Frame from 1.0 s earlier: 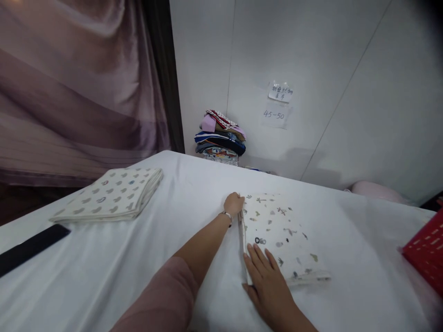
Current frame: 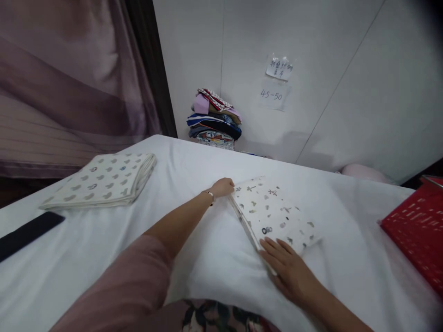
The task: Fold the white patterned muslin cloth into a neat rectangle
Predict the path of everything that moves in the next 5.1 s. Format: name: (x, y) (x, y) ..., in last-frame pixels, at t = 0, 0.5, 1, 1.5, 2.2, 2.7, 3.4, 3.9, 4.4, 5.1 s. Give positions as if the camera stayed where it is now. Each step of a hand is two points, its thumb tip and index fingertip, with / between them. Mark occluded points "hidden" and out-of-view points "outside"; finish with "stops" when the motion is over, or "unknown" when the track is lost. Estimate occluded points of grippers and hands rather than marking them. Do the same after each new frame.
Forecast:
white muslin cloth with small mixed prints: (272, 215) (269, 219) (271, 218) (271, 216) (270, 216) (270, 216) (269, 217) (270, 219) (275, 230) (272, 226)
left hand: (231, 192)/(234, 190) (229, 208)/(235, 203) (246, 227)/(250, 226) (246, 226)/(249, 227) (247, 226)/(249, 227) (247, 225)/(248, 227) (242, 225)/(246, 223) (230, 222)/(239, 218) (251, 245)/(250, 244) (260, 246)/(265, 230)
right hand: (277, 272)/(259, 253) (294, 275)/(283, 256) (271, 244)/(266, 241) (269, 249)/(266, 247) (270, 253)/(267, 245) (274, 249)/(268, 244) (282, 261)/(269, 244) (303, 274)/(285, 255) (317, 274)/(305, 256) (288, 210)/(295, 201)

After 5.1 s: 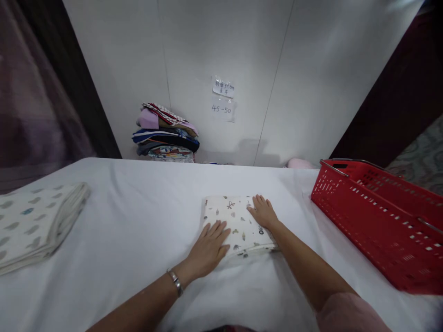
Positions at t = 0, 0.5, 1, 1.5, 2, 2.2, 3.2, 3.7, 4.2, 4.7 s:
left hand: (228, 247)/(231, 231) (227, 215)/(223, 204) (229, 215)/(223, 204) (239, 231)/(236, 217) unknown
right hand: (249, 207)/(253, 198) (247, 207)/(251, 198) (274, 197)/(271, 197) (263, 196)/(265, 198) (265, 193)/(266, 194) (265, 193)/(266, 194) (287, 237)/(282, 235) (290, 233)/(283, 234) (294, 247)/(283, 241) (291, 243)/(284, 244)

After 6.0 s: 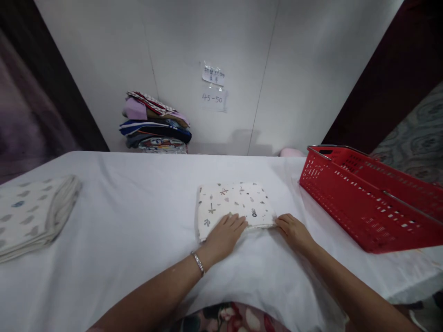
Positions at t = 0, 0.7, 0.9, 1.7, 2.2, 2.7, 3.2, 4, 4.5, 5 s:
white muslin cloth with small mixed prints: (235, 206) (235, 209) (235, 209) (235, 209) (236, 210) (213, 200) (198, 200) stops
left hand: (236, 233)/(249, 224) (241, 232)/(242, 222) (234, 224)/(231, 209) (214, 213)/(201, 202) (210, 213)/(196, 199) (184, 196)/(171, 180) (168, 204)/(158, 193) (202, 216)/(203, 216) stops
right hand: (278, 226)/(276, 228) (248, 220)/(246, 208) (248, 220)/(246, 208) (261, 206)/(262, 196) (261, 208)/(268, 195) (239, 199)/(247, 185) (226, 197)/(233, 186) (225, 212)/(223, 213) (228, 216)/(222, 212) (231, 214)/(226, 212)

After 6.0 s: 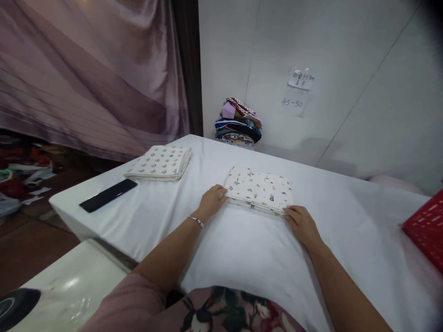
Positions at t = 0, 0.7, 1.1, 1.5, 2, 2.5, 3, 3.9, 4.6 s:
white muslin cloth with small mixed prints: (258, 191) (258, 189) (257, 187) (254, 187) (254, 187) (254, 187) (254, 187) (254, 188) (275, 201)
left hand: (227, 197)/(228, 193) (224, 198)/(228, 195) (264, 209)/(264, 195) (263, 214)/(265, 198) (262, 215)/(265, 199) (264, 217)/(264, 199) (264, 218)/(264, 200) (265, 217)/(264, 200) (255, 210)/(262, 197)
right hand: (288, 214)/(282, 211) (287, 214)/(283, 211) (287, 213)/(282, 211) (274, 194)/(271, 189) (271, 182)/(277, 176) (275, 182)/(280, 177) (266, 193)/(268, 187) (264, 181)/(263, 172) (293, 198)/(298, 205)

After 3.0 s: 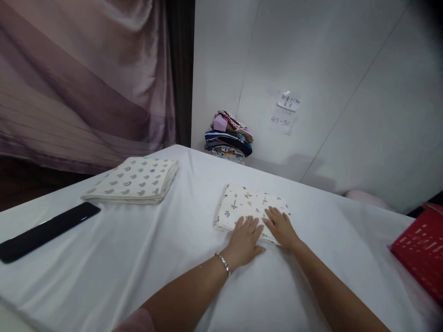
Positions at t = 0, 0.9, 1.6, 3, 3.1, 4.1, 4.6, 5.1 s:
white muslin cloth with small mixed prints: (253, 213) (253, 213) (279, 230) (281, 233) (281, 232) (286, 234) (285, 237) (278, 227)
left hand: (266, 250)/(264, 227) (266, 249)/(264, 226) (255, 239)/(262, 223) (254, 233)/(264, 234) (254, 233)/(263, 235) (246, 200)/(242, 202) (248, 200)/(244, 200) (241, 199)/(238, 198)
right hand: (265, 217)/(265, 209) (260, 201)/(258, 191) (293, 222)/(297, 229) (267, 246)/(266, 250) (267, 249)/(264, 249) (263, 261)/(258, 260) (261, 263)/(253, 259) (263, 263)/(254, 259)

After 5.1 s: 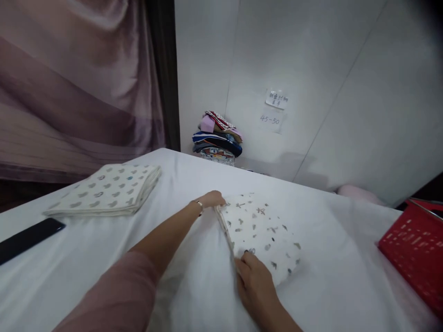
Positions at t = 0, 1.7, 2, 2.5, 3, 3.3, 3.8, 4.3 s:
white muslin cloth with small mixed prints: (260, 234) (246, 239) (247, 230) (259, 145) (242, 228) (243, 244) (241, 246) (239, 250)
left hand: (225, 204)/(222, 203) (208, 209)/(211, 206) (211, 199)/(216, 199) (219, 144)/(233, 132) (213, 261)/(223, 260) (218, 295)/(224, 291) (214, 224)/(214, 218) (214, 210)/(218, 208)
right hand: (244, 275)/(235, 271) (240, 194)/(243, 192) (246, 185)/(246, 184) (285, 157)/(286, 150) (280, 264)/(268, 258) (295, 284)/(278, 272) (289, 269)/(271, 271) (215, 203)/(219, 207)

